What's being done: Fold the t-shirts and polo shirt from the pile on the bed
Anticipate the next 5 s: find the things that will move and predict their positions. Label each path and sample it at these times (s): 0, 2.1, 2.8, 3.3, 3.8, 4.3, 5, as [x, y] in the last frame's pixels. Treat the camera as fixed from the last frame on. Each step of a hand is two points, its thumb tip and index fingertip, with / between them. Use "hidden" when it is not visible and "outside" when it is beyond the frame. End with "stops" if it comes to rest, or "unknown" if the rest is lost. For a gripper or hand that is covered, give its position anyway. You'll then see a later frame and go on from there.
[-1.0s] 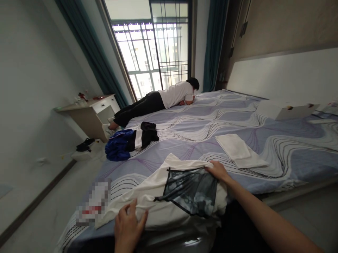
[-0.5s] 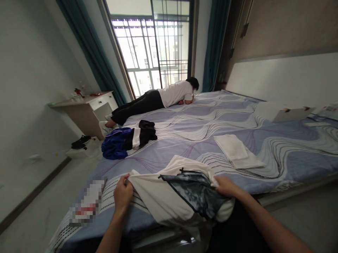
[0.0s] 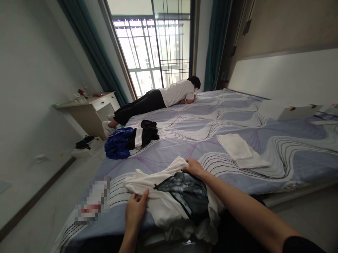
white t-shirt with dark graphic print: [177, 197] [189, 188] [181, 176] [184, 179] [181, 190] [173, 199] [175, 200]
left hand: [146, 191]/[144, 191] [176, 202]/[170, 195] [172, 210]/[175, 203] [179, 190]/[167, 180] [138, 186]/[134, 178] [140, 184]/[139, 178] [161, 181]/[161, 174]
right hand: [184, 167]/[186, 162] [192, 161]/[194, 149] unknown

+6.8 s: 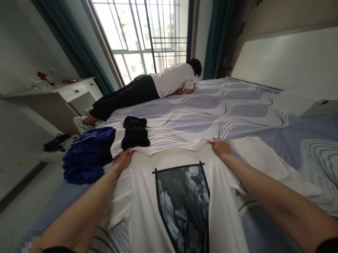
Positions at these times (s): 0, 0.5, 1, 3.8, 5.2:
white t-shirt with dark graphic print: [181, 207] [177, 195] [177, 192] [194, 234] [180, 186]
right hand: [213, 142]/[213, 143] [200, 127]/[203, 127] [220, 147]/[221, 142] outside/[268, 246] [184, 132]/[180, 125]

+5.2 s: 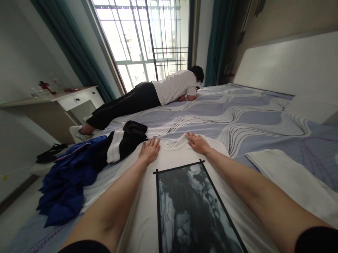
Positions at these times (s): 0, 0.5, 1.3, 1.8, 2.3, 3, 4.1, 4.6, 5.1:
white t-shirt with dark graphic print: [187, 214] [193, 223] [196, 225] [195, 223] [194, 222] [195, 225] [195, 228] [195, 203] [193, 212]
left hand: [159, 146]/[160, 139] [153, 170]/[151, 159] [153, 169]/[151, 159] [153, 169]/[151, 159] [153, 169]/[151, 159] [153, 169]/[151, 159] [171, 154]/[171, 146] [203, 135]/[198, 135] [202, 131]/[199, 129]
right hand: [190, 143]/[186, 135] [210, 152]/[210, 146] [222, 150]/[218, 150] [233, 154]/[233, 149] [216, 146]/[219, 142] [232, 145]/[234, 146] [236, 180]/[225, 171] [243, 174]/[235, 167] [249, 174]/[240, 166]

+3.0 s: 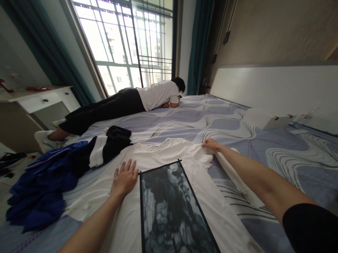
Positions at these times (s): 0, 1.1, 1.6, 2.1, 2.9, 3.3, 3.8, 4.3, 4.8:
white t-shirt with dark graphic print: [172, 212] [172, 213] [172, 195] [171, 202] [174, 242] [172, 241] [175, 245] [176, 244] [169, 232]
left hand: [136, 170]/[135, 162] [153, 155]/[153, 149] [182, 139]/[178, 139] [180, 136]/[178, 134] [76, 214]/[63, 216] [70, 190]/[70, 187] [123, 216]/[129, 191] [103, 214]/[106, 204] [104, 186]/[117, 175]
right hand: [202, 146]/[204, 147] [203, 172]/[196, 167] [208, 168]/[203, 163] [212, 167]/[207, 162] [196, 186]/[187, 179] [186, 192]/[182, 186] [187, 192]/[183, 186] [187, 193]/[183, 186] [165, 185]/[165, 183]

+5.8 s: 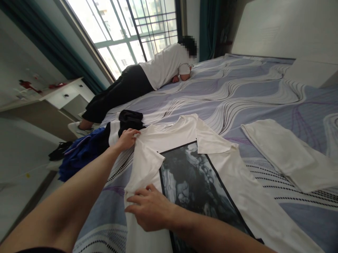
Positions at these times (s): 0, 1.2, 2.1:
white t-shirt with dark graphic print: [194, 197] [192, 217] [186, 206]
left hand: [135, 138]/[141, 134] [127, 197]/[127, 186] [125, 192]/[128, 182]
right hand: [135, 217]/[127, 212] [163, 159]/[162, 158] [134, 157]/[138, 145]

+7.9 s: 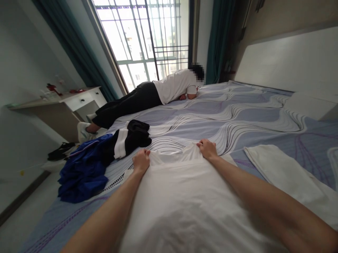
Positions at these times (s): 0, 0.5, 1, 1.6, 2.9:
white t-shirt with dark graphic print: [185, 200] [187, 204] [183, 199] [184, 199] outside
left hand: [148, 152]/[149, 153] [141, 163]/[136, 166] [125, 165]/[124, 166] [131, 157]/[128, 156] unknown
right hand: [198, 144]/[199, 146] [213, 151]/[217, 150] [225, 150]/[226, 151] [216, 142]/[216, 137] outside

